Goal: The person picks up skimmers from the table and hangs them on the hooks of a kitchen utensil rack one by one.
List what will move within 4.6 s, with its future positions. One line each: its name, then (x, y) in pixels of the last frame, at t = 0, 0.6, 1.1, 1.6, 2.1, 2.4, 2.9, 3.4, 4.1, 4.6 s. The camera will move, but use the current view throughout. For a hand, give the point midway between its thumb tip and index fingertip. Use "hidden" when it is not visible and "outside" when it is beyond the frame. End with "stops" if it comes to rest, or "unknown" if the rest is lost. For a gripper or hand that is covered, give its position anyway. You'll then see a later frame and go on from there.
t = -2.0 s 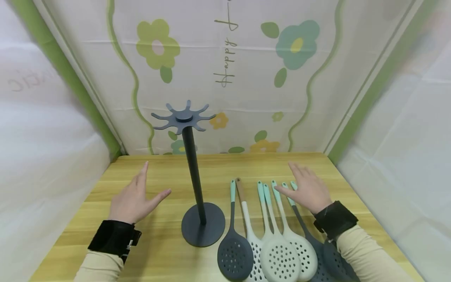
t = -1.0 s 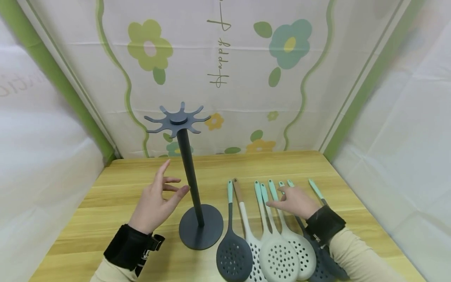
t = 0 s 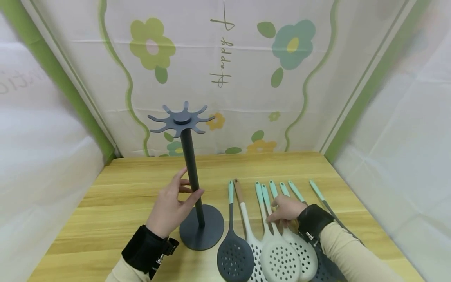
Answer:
white skimmer with mint handle: (276, 231) (276, 232) (276, 232) (280, 228) (283, 221) (283, 217) (282, 213) (281, 207) (282, 199) (281, 193)
dark gray utensil rack with hooks: (193, 177) (193, 177) (193, 177) (193, 176) (193, 176) (193, 176) (193, 176) (196, 175) (199, 173) (202, 171)
left hand: (194, 180) (199, 184) (200, 185) (200, 187) (201, 186) (201, 188) (201, 188) (203, 187) (206, 185) (208, 183)
right hand: (270, 220) (271, 224) (271, 221) (272, 208) (273, 197) (271, 192) (268, 189) (267, 184) (270, 178) (272, 175)

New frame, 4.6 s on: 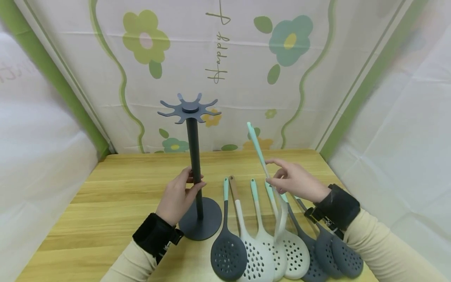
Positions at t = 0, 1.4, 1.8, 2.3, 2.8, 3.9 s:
white skimmer with mint handle: (275, 191) (265, 174) (261, 174) (254, 175) (251, 175) (243, 172)
right hand: (266, 172) (262, 168) (259, 169) (253, 172) (248, 172) (242, 170)

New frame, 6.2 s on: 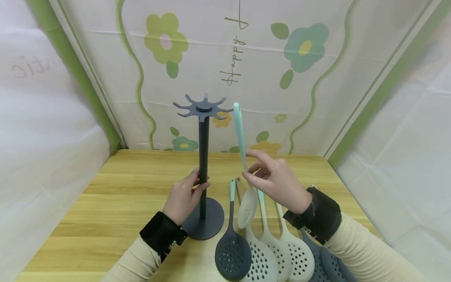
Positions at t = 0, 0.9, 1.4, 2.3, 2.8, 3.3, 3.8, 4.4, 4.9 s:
white skimmer with mint handle: (246, 171) (245, 170) (242, 170) (235, 170) (229, 170) (226, 167) stops
right hand: (244, 167) (243, 166) (241, 167) (233, 168) (228, 169) (224, 168) (221, 166) (226, 167) (240, 171)

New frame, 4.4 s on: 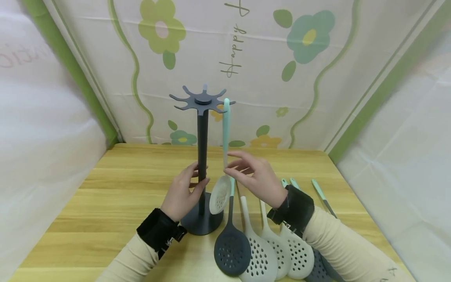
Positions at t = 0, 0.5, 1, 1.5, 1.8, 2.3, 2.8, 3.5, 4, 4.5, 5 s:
right hand: (226, 164) (241, 168) (253, 169) (263, 170) (270, 171) (279, 172) (289, 173) (304, 179) (318, 185) (327, 198) (331, 204)

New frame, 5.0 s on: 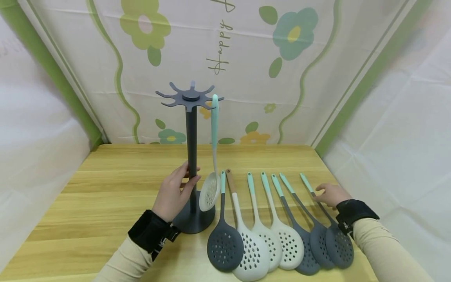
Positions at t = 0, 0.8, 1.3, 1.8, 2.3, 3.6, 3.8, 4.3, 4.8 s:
dark gray skimmer with mint handle: (327, 215) (328, 215) (328, 215) (327, 210) (327, 209) (325, 206) (325, 205) (323, 205) (320, 201)
right hand: (318, 196) (320, 204) (320, 206) (319, 200) (317, 197) (311, 196) (311, 196) (310, 195) (308, 193)

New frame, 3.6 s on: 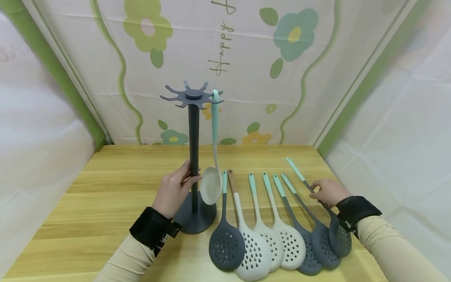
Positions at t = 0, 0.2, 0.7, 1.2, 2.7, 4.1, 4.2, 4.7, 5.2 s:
dark gray skimmer with mint handle: (325, 205) (325, 204) (323, 204) (322, 201) (307, 188) (296, 185) (295, 185) (293, 182) (289, 179)
right hand: (313, 196) (313, 196) (312, 195) (309, 193) (296, 180) (286, 178) (286, 179) (284, 176) (280, 175)

